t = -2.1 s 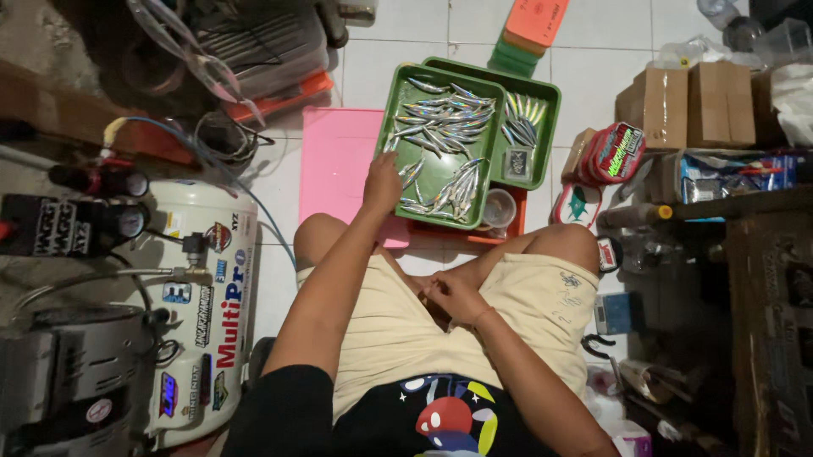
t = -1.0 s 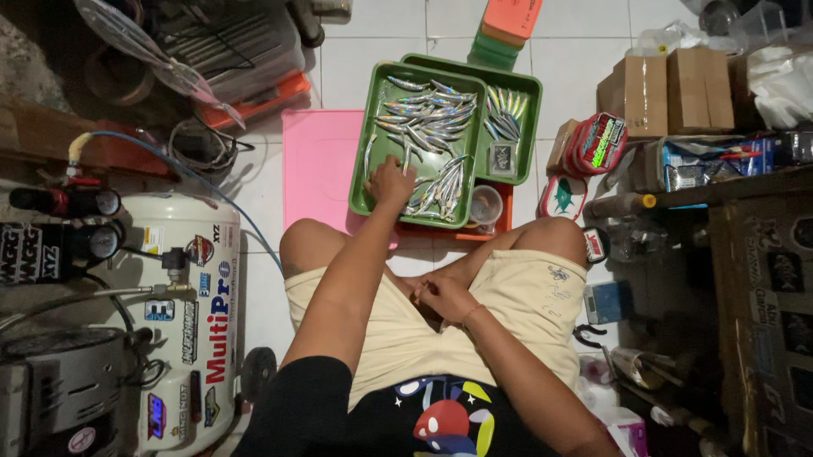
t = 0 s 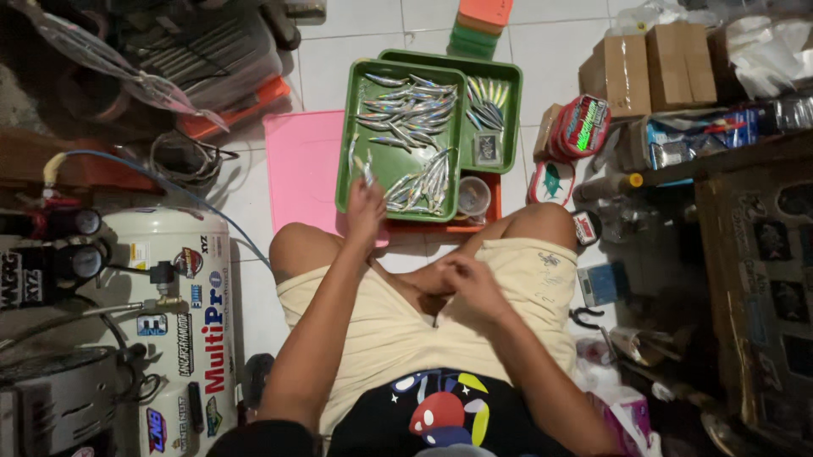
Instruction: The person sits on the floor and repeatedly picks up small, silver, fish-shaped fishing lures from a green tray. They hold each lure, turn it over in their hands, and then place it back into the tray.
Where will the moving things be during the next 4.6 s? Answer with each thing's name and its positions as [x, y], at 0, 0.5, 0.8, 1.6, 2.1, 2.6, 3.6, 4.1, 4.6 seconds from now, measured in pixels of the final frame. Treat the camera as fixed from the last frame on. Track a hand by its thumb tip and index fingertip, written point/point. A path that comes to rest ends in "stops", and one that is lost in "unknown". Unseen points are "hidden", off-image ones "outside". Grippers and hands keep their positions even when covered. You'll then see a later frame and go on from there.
silver fish-shaped lure: [367, 173] [403, 236] [422, 245] [437, 258] [446, 266] [478, 276] [505, 265] [497, 262] hidden
silver fish-shaped lure: hidden hidden hidden hidden hidden hidden hidden [386, 183] [425, 242]
left hand: [379, 189]/[371, 176] [404, 243]/[413, 239] [426, 253]/[433, 245] [436, 261]/[442, 253] [445, 265]/[454, 255] [477, 277]/[482, 268] [397, 193]/[389, 182] [396, 194]/[385, 181] [425, 247]/[414, 222]
right hand: [441, 272]/[433, 266] [590, 268]/[591, 260] [570, 275]/[571, 267] [554, 283]/[556, 275] [570, 270]/[572, 258] [495, 271]/[501, 262] [534, 259]/[533, 256] [528, 247]/[534, 243] [470, 271]/[471, 267]

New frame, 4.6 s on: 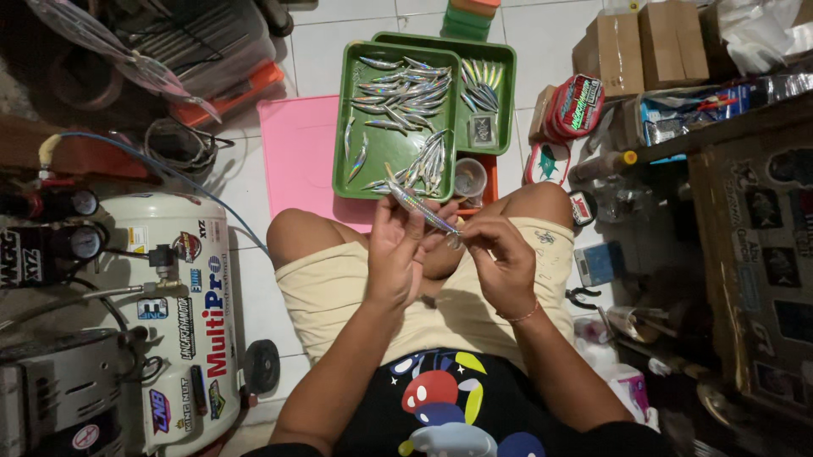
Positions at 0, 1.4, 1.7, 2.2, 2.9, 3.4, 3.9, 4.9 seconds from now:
silver fish-shaped lure: [420, 209] [413, 200] [419, 201] [427, 203] [440, 210] [475, 231] stops
iridescent silver fish-shaped lure: [358, 157] [358, 157] [358, 157] [358, 157] [358, 157] [358, 157] [358, 157] [388, 175]
left hand: [421, 213]/[409, 191] [423, 222]/[413, 196] [429, 223]/[417, 196] [435, 224]/[424, 199] [446, 233]/[438, 207] [484, 248]/[475, 222] [460, 246]/[458, 223] [396, 184]/[384, 165]
right hand: [465, 238]/[466, 232] [547, 254]/[547, 246] [544, 255]/[548, 252] [562, 254]/[568, 254] [557, 252]/[557, 242] [512, 227]/[514, 215] [487, 227]/[485, 225] [487, 226]/[489, 231]

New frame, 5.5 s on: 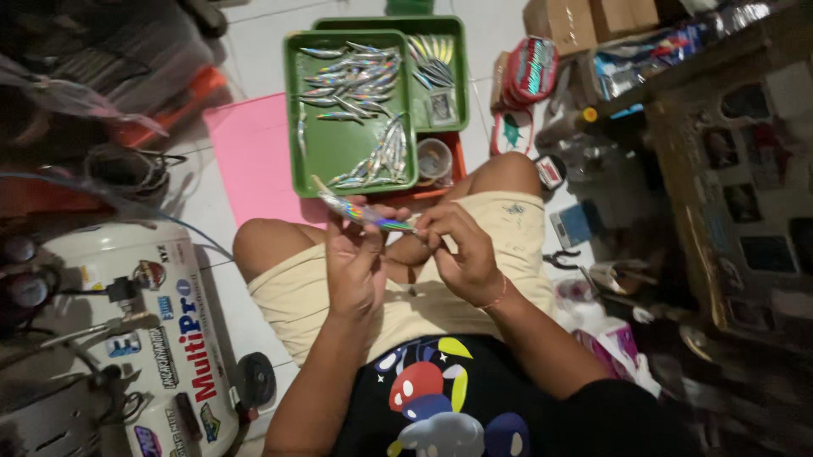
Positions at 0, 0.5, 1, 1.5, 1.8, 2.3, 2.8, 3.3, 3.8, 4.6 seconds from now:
iridescent silver fish-shaped lure: [362, 215] [394, 220] [407, 225] [404, 233] [393, 233] [344, 239] [85, 136] outside outside hidden
left hand: [374, 226]/[360, 198] [398, 243]/[393, 211] [416, 241]/[401, 215] [420, 239]/[408, 219] [409, 240]/[396, 220] [356, 225]/[348, 220] [42, 96]/[48, 92] outside outside [26, 112]/outside
right hand: [423, 230]/[433, 250] [534, 220]/[532, 211] [529, 223]/[527, 217] [425, 223]/[434, 205] [422, 218]/[437, 202] [360, 229]/[372, 220] [367, 289]/[354, 278] [377, 280]/[374, 275] [378, 278]/[376, 274] [383, 269]/[376, 266]

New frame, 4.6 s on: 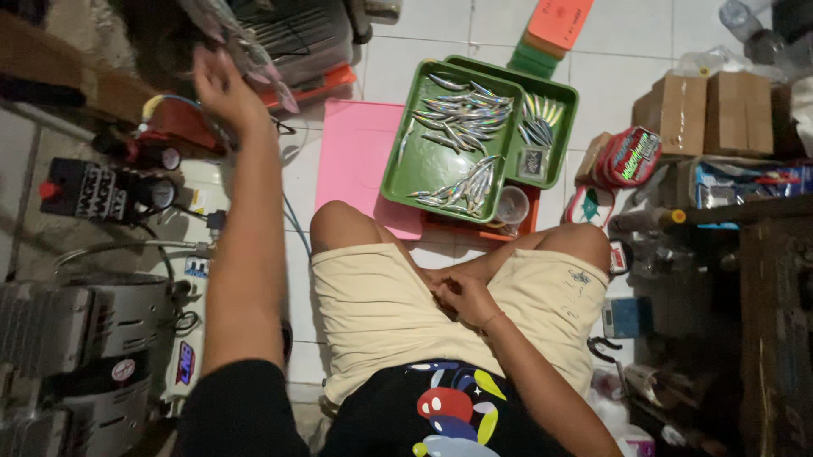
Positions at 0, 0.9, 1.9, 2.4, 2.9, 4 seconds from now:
silver fish-shaped lure: hidden hidden hidden hidden [428, 165] [519, 227]
left hand: [222, 55]/[197, 48] [413, 204]/[413, 193] [395, 207]/[391, 187] [387, 189]/[373, 171] [394, 195]/[392, 181] [439, 221]/[447, 243]
right hand: [439, 286]/[433, 281] [464, 179]/[464, 171] [503, 176]/[512, 157] [471, 160]/[474, 158] [446, 166]/[450, 166] [559, 216]/[558, 218]

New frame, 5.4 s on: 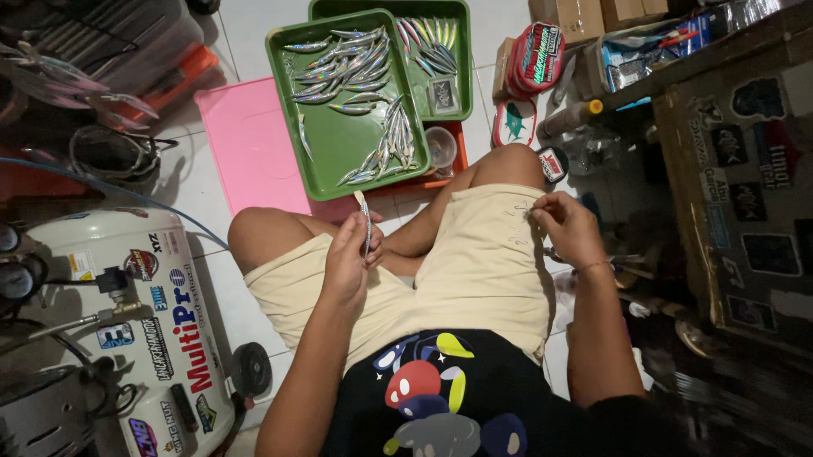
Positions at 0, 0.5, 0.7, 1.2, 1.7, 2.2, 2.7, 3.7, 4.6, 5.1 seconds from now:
silver fish-shaped lure: [365, 226] [383, 222] [394, 229] [392, 231] [406, 230] [423, 229] [410, 223] [452, 203] hidden hidden
iridescent silver fish-shaped lure: hidden hidden hidden hidden hidden hidden hidden [346, 134] [370, 207] [367, 203]
left hand: [362, 216]/[377, 216] [383, 215]/[390, 208] [395, 222]/[400, 212] [393, 224]/[400, 215] [403, 221]/[414, 210] [418, 229]/[422, 219] [425, 230]/[421, 215] [343, 141]/[345, 139] [351, 205]/[359, 184] [352, 205]/[360, 185]
right hand: [536, 214]/[536, 204] [533, 222]/[529, 211] [528, 212]/[528, 202] [515, 208]/[516, 202] [517, 207]/[519, 205] [433, 222]/[430, 215] [435, 210]/[431, 208] [467, 206]/[467, 199] [411, 215]/[406, 216] [493, 199]/[501, 196]

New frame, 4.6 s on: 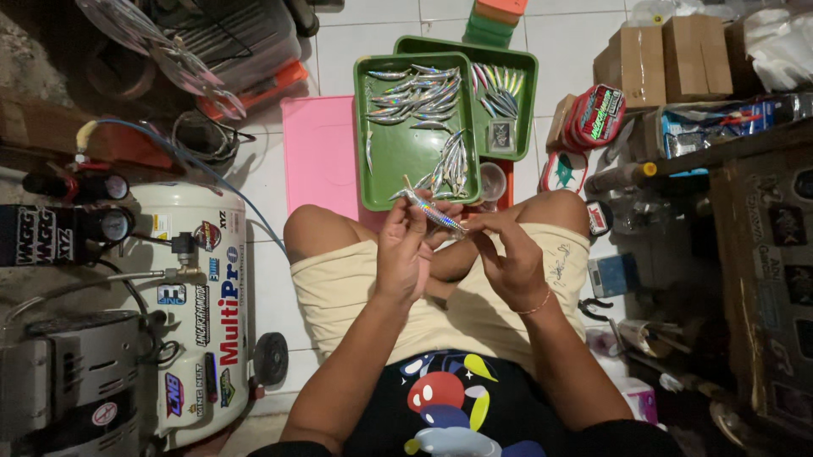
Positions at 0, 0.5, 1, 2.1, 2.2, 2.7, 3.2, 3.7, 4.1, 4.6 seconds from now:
iridescent silver fish-shaped lure: [434, 213] [431, 210] [433, 207] [471, 237] [468, 234] [499, 214] [551, 244] [557, 241] [553, 246] [545, 240]
left hand: [418, 209]/[427, 192] [419, 209]/[428, 194] [424, 212]/[440, 197] [488, 243]/[490, 224] [483, 240]/[483, 223] [486, 214]/[484, 188] [437, 108]/[433, 93] [432, 111]/[435, 109] [438, 102]/[443, 80] [432, 106]/[440, 95]
right hand: [470, 228]/[467, 226] [545, 230]/[553, 229] [570, 257]/[573, 251] [495, 230]/[493, 222] [496, 228]/[490, 222] [518, 227]/[507, 223] [578, 253]/[575, 253] [580, 252]/[578, 249] [578, 253]/[575, 251] [569, 245]/[564, 242]

